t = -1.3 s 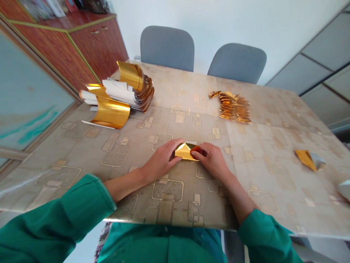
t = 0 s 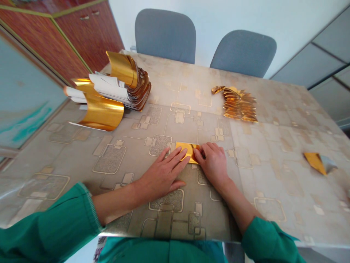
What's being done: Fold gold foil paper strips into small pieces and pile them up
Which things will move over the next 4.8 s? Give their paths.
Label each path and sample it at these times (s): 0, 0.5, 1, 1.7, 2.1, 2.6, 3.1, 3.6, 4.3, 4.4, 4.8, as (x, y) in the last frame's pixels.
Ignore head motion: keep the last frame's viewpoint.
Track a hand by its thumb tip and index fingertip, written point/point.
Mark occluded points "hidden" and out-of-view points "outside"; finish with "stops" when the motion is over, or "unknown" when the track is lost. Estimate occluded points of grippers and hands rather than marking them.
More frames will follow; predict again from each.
left hand: (185, 183)/(190, 159) (186, 185)/(191, 162) (186, 185)/(191, 162) (185, 183)/(193, 163) (185, 182)/(192, 162) (173, 178)/(186, 162) (179, 165)/(183, 163) (184, 158)/(183, 160) (185, 159)/(182, 158) (185, 159)/(183, 159) (184, 162)/(181, 160)
right hand: (196, 149)/(200, 156) (196, 148)/(200, 156) (196, 147)/(200, 155) (199, 146)/(200, 152) (196, 172)/(190, 163) (195, 172)/(191, 165) (192, 167)/(193, 168) (192, 158)/(193, 161) (191, 165)/(193, 160) (194, 163)/(194, 160) (197, 162)/(197, 166)

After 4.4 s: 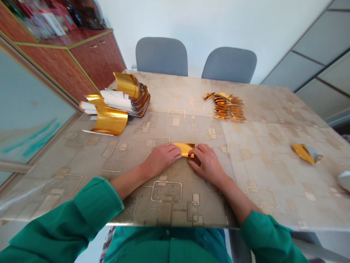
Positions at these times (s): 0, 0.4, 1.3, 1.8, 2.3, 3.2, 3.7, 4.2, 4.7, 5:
left hand: (182, 156)/(180, 157) (181, 159)/(179, 158) (179, 153)/(180, 148) (184, 165)/(186, 158) (184, 165)/(187, 157) (184, 165)/(189, 157) (172, 166)/(180, 158) (174, 166)/(179, 158) (171, 166)/(178, 158) (178, 156)/(179, 155)
right hand: (190, 159)/(190, 157) (193, 158)/(193, 162) (192, 150)/(196, 155) (193, 150)/(197, 155) (193, 151)/(197, 155) (192, 154)/(193, 156) (193, 154)/(193, 155) (188, 154)/(192, 155) (196, 154)/(199, 155) (200, 155)/(199, 153)

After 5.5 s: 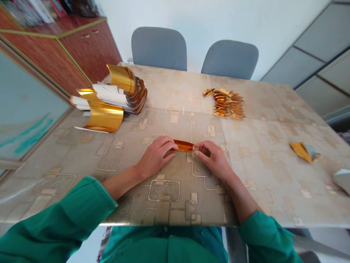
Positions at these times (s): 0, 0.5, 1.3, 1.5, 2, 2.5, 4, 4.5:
gold foil sheet with white backing: (184, 146) (187, 152) (186, 151) (185, 149) (186, 154) (186, 151) stops
left hand: (175, 151)/(178, 148) (182, 162)/(183, 162) (177, 154)/(174, 152) (176, 153)/(177, 140) (177, 153)/(180, 145) (182, 159)/(180, 158) (179, 153)/(179, 152) (180, 162)/(185, 158)
right hand: (196, 152)/(195, 149) (194, 150)/(195, 146) (197, 149)/(197, 152) (196, 150)/(195, 152) (196, 151)/(194, 151) (191, 156)/(192, 150) (189, 152)/(193, 156) (189, 153)/(193, 154)

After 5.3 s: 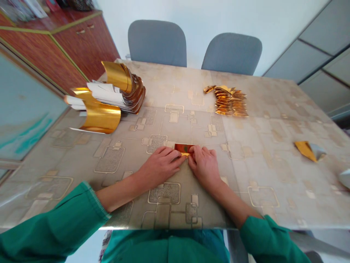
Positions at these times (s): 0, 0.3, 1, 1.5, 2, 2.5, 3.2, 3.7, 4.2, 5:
gold foil sheet with white backing: (184, 150) (183, 151) (184, 150) (186, 150) (186, 149) (189, 148) (189, 150) (189, 154) stops
left hand: (179, 166)/(184, 159) (173, 167)/(179, 158) (179, 169)/(184, 158) (171, 167)/(177, 158) (179, 155)/(180, 154) (184, 159)/(183, 157) (178, 158)/(178, 158) (180, 160)/(182, 158) (177, 161)/(185, 158) (183, 160)/(185, 158)
right hand: (191, 154)/(190, 154) (194, 154)/(191, 153) (194, 151)/(193, 152) (200, 152)/(195, 152) (197, 148)/(196, 147) (200, 147)/(200, 149) (196, 154)/(193, 154) (200, 158)/(194, 157) (208, 163)/(189, 156) (195, 156)/(194, 158)

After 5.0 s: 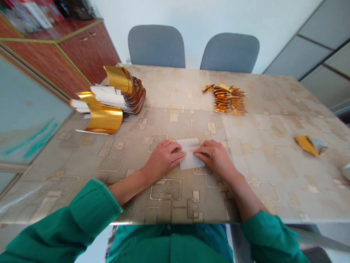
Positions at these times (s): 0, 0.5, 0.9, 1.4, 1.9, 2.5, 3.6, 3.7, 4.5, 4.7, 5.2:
left hand: (183, 158)/(185, 156) (180, 157)/(183, 156) (182, 149)/(184, 138) (181, 150)/(190, 139) (180, 150)/(189, 139) (181, 150)/(186, 146) (183, 157)/(189, 154) (182, 157)/(188, 155) (175, 159)/(185, 158) (176, 160)/(184, 158) (179, 165)/(189, 164)
right hand: (195, 154)/(194, 156) (198, 152)/(200, 156) (197, 150)/(197, 144) (197, 150)/(194, 135) (196, 149)/(194, 139) (199, 147)/(197, 147) (196, 147)/(198, 151) (198, 146)/(200, 151) (198, 146)/(196, 148) (199, 147)/(194, 148) (201, 146)/(194, 146)

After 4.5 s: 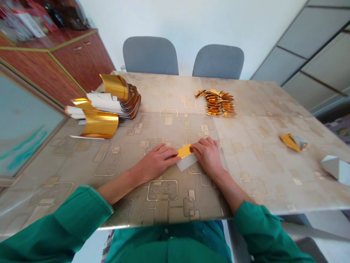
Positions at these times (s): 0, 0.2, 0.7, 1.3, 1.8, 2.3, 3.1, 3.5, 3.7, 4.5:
gold foil sheet with white backing: (186, 156) (185, 155) (187, 156) (184, 151) stops
left hand: (171, 161)/(180, 159) (172, 161)/(179, 159) (175, 166)/(184, 165) (179, 162)/(182, 162) (179, 158)/(181, 162) (180, 159)/(181, 160) (183, 157)/(181, 157) (183, 156)/(180, 155) stops
right hand: (193, 147)/(191, 150) (194, 148)/(189, 149) (195, 148)/(189, 148) (192, 159)/(183, 162) (185, 165)/(185, 162) (185, 162)/(186, 162) (185, 162)/(186, 163) (187, 162)/(189, 163) stops

